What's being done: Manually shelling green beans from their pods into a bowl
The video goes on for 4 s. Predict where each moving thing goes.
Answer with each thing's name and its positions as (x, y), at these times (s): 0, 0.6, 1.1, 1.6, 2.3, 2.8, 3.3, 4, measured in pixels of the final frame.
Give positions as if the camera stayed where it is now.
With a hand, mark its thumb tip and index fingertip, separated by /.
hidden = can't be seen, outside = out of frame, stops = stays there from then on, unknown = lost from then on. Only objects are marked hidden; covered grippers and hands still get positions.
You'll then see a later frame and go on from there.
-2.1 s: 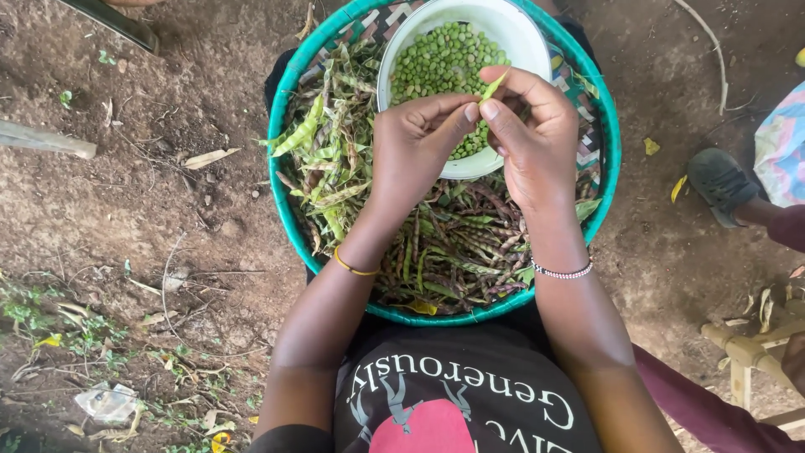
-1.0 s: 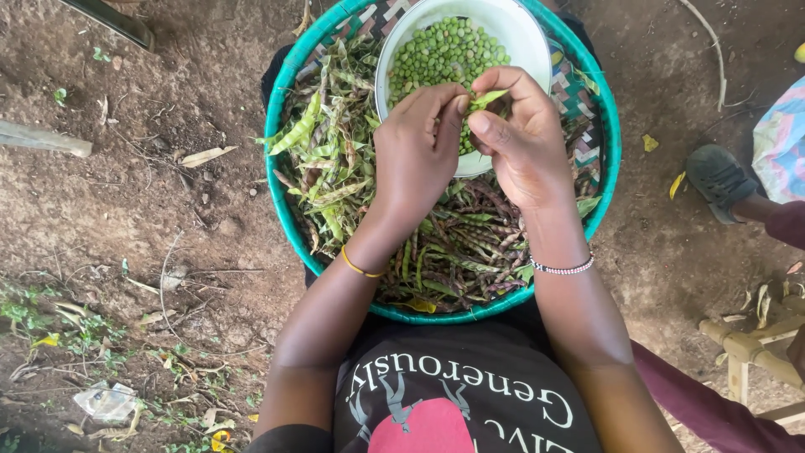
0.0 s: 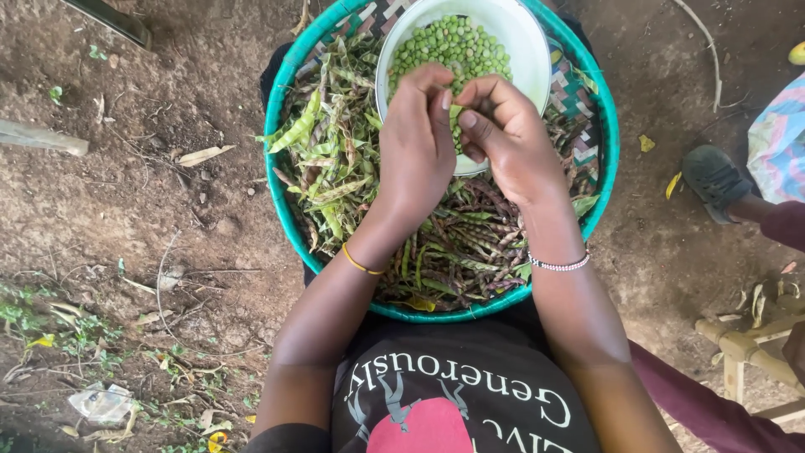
bright green bean pod: (455, 113) (461, 110) (471, 107) (471, 87) (472, 82) hidden hidden hidden
left hand: (442, 93)/(444, 78) (449, 92)/(447, 78) (450, 89)/(456, 82) (469, 103)/(477, 99) (480, 108)/(480, 60) (357, 187)/(346, 169) (488, 99)/(495, 68) (482, 105)/(482, 92)
right hand: (459, 111)/(460, 107) (470, 100)/(456, 99) (465, 113)/(481, 106) (483, 95)/(486, 95) (484, 92)/(485, 89) (497, 125)/(511, 78) (508, 83)/(493, 71) (513, 85)/(501, 90)

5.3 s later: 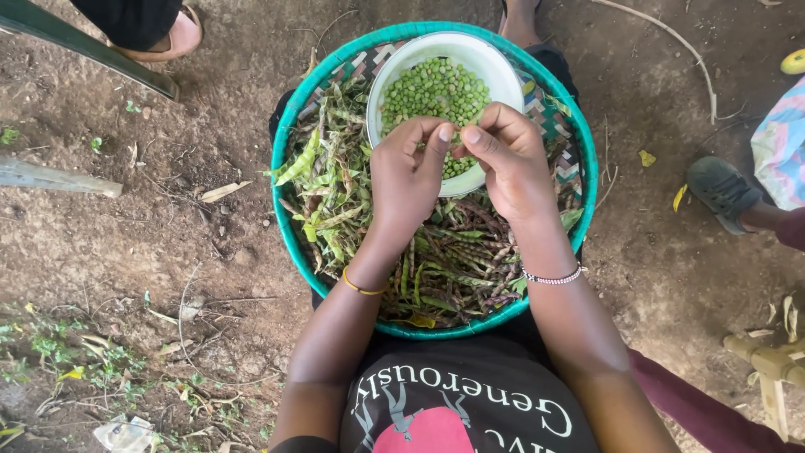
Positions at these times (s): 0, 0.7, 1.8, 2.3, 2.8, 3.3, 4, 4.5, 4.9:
dark mottled green bean pod: (457, 136) (448, 133) (461, 144) (465, 133) (463, 134) (448, 132) (378, 175) hidden hidden
left hand: (441, 122)/(454, 125) (440, 127)/(443, 141) (449, 134)/(457, 147) (450, 134)/(447, 144) (448, 134)/(443, 144) (428, 120)/(433, 129) (373, 177)/(371, 175) (365, 262)/(363, 242) (418, 291)/(411, 304)
right hand: (468, 129)/(477, 140) (452, 133)/(448, 135) (472, 132)/(466, 131) (461, 142)/(465, 132) (456, 144)/(463, 131) (451, 141)/(447, 117) (468, 130)/(447, 121) (469, 120)/(453, 114) (470, 121)/(453, 119)

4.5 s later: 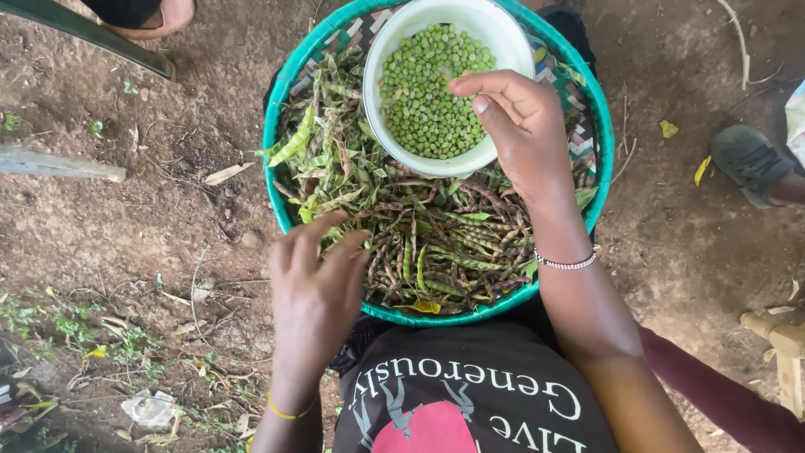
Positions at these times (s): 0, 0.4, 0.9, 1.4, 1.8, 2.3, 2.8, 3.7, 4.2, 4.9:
slender green-brown bean pod: hidden hidden hidden hidden hidden hidden (461, 222) (496, 87) stops
mottled green-brown bean pod: hidden hidden hidden hidden hidden hidden hidden hidden (465, 215) (429, 198)
left hand: (363, 250)/(360, 230) (420, 278)/(414, 291) (470, 265)/(470, 273) (419, 282)/(401, 268) (428, 232)/(448, 228) (430, 238)/(443, 242) (447, 232)/(457, 228) (465, 245)/(446, 222) (466, 219)/(456, 212) (427, 213)/(419, 231)
right hand: (471, 95)/(453, 88) (472, 95)/(454, 93) (473, 93)/(456, 94) (473, 94)/(458, 93) (465, 98)/(450, 99) (470, 96)/(459, 95) (466, 100)/(455, 98) (496, 81)/(484, 86) (498, 81)/(484, 88) (493, 87)/(484, 88)

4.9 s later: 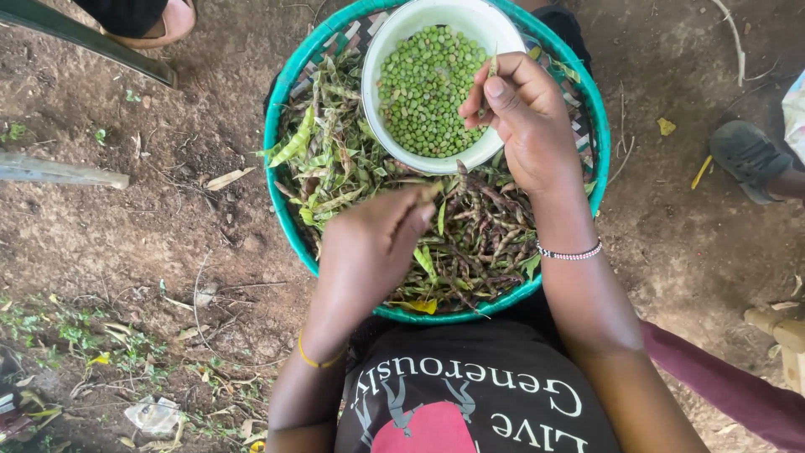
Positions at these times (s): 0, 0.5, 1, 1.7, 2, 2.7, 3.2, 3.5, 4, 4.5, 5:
slender green-brown bean pod: (489, 86) (487, 76) (504, 79) (511, 71) (509, 87) (508, 91) (504, 88) (492, 90) (515, 80) (507, 86) (502, 90)
mottled green-brown bean pod: (428, 194) (448, 70) (477, 101) (486, 99) (476, 99) (464, 101) (447, 97) (454, 111) (480, 94) (478, 95) (461, 105)
left hand: (426, 208)/(418, 226) (445, 87)/(462, 58) (462, 111)/(480, 140) (477, 119)/(481, 108) (459, 105)/(472, 119) (446, 98)/(461, 99) (408, 84)/(427, 91) (420, 85)/(432, 120) (460, 100)/(459, 108) (465, 111)/(465, 87) (454, 104)/(456, 109)
right hand: (489, 83)/(479, 85) (475, 88)/(470, 77) (489, 97)/(472, 100) (500, 93)/(489, 93) (493, 92)/(473, 95) (475, 96)/(461, 96) (483, 82)/(473, 91) (446, 113)/(470, 99) (479, 86)/(497, 89) (466, 93)/(481, 90) (471, 100)/(486, 87)

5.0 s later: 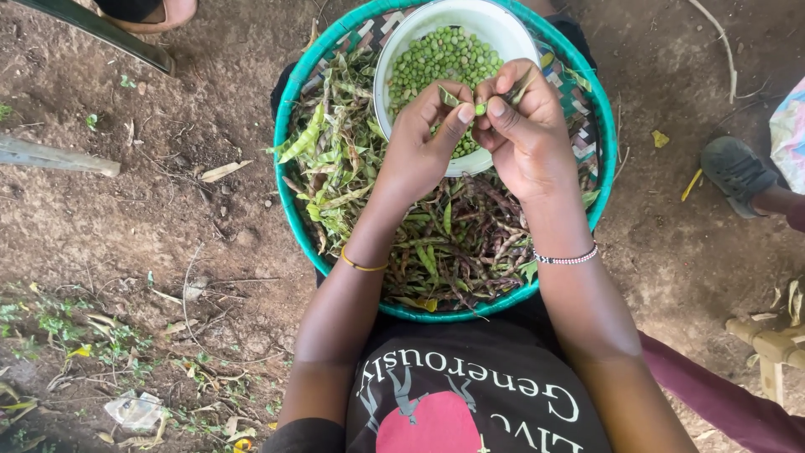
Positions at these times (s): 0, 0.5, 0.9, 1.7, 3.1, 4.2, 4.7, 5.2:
mottled green-brown bean pod: (478, 107) (464, 99) (456, 92) (483, 102) (473, 101) (483, 104) (465, 96) (361, 158)
left hand: (473, 106)/(472, 111) (460, 99)/(459, 99) (453, 91)/(455, 99) (475, 110)/(477, 106) (451, 99)/(451, 96) (464, 105)/(463, 110) (447, 94)/(442, 99) (356, 177)/(342, 161)
right hand: (489, 102)/(504, 91) (493, 87)/(489, 88) (474, 103)/(474, 84) (499, 89)/(492, 95) (489, 101)/(474, 91) (472, 118)/(485, 94) (480, 101)/(472, 93) (522, 78)/(495, 60)

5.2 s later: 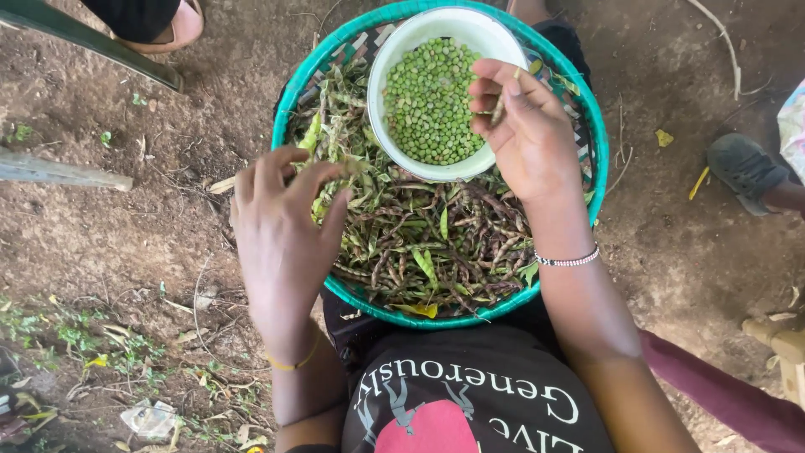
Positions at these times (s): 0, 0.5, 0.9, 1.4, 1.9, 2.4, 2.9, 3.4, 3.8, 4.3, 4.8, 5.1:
slender green-brown bean pod: (503, 98) (506, 94) (483, 102) (483, 99) (489, 111) (484, 99) (461, 115) (479, 100) (488, 100) (477, 104) (463, 124) (463, 107)
left hand: (347, 186)/(333, 171) (488, 124)/(495, 117) (459, 120)/(478, 141) (466, 118)/(468, 119) (472, 124)/(488, 142) (464, 115)/(459, 101) (435, 100)/(457, 110) (450, 109)/(459, 90) (466, 119)/(448, 128) (462, 115)/(457, 106) (426, 105)/(452, 121) (454, 107)/(452, 92)
right hand: (505, 85)/(479, 69) (514, 88)/(490, 76) (497, 93)/(479, 104) (493, 94)/(478, 100) (500, 95)/(480, 109) (482, 99)/(479, 91) (468, 106)/(460, 101) (488, 91)/(485, 85) (473, 101)/(484, 90) (461, 113)/(486, 96) (460, 130)/(478, 119) (484, 98)/(486, 95)

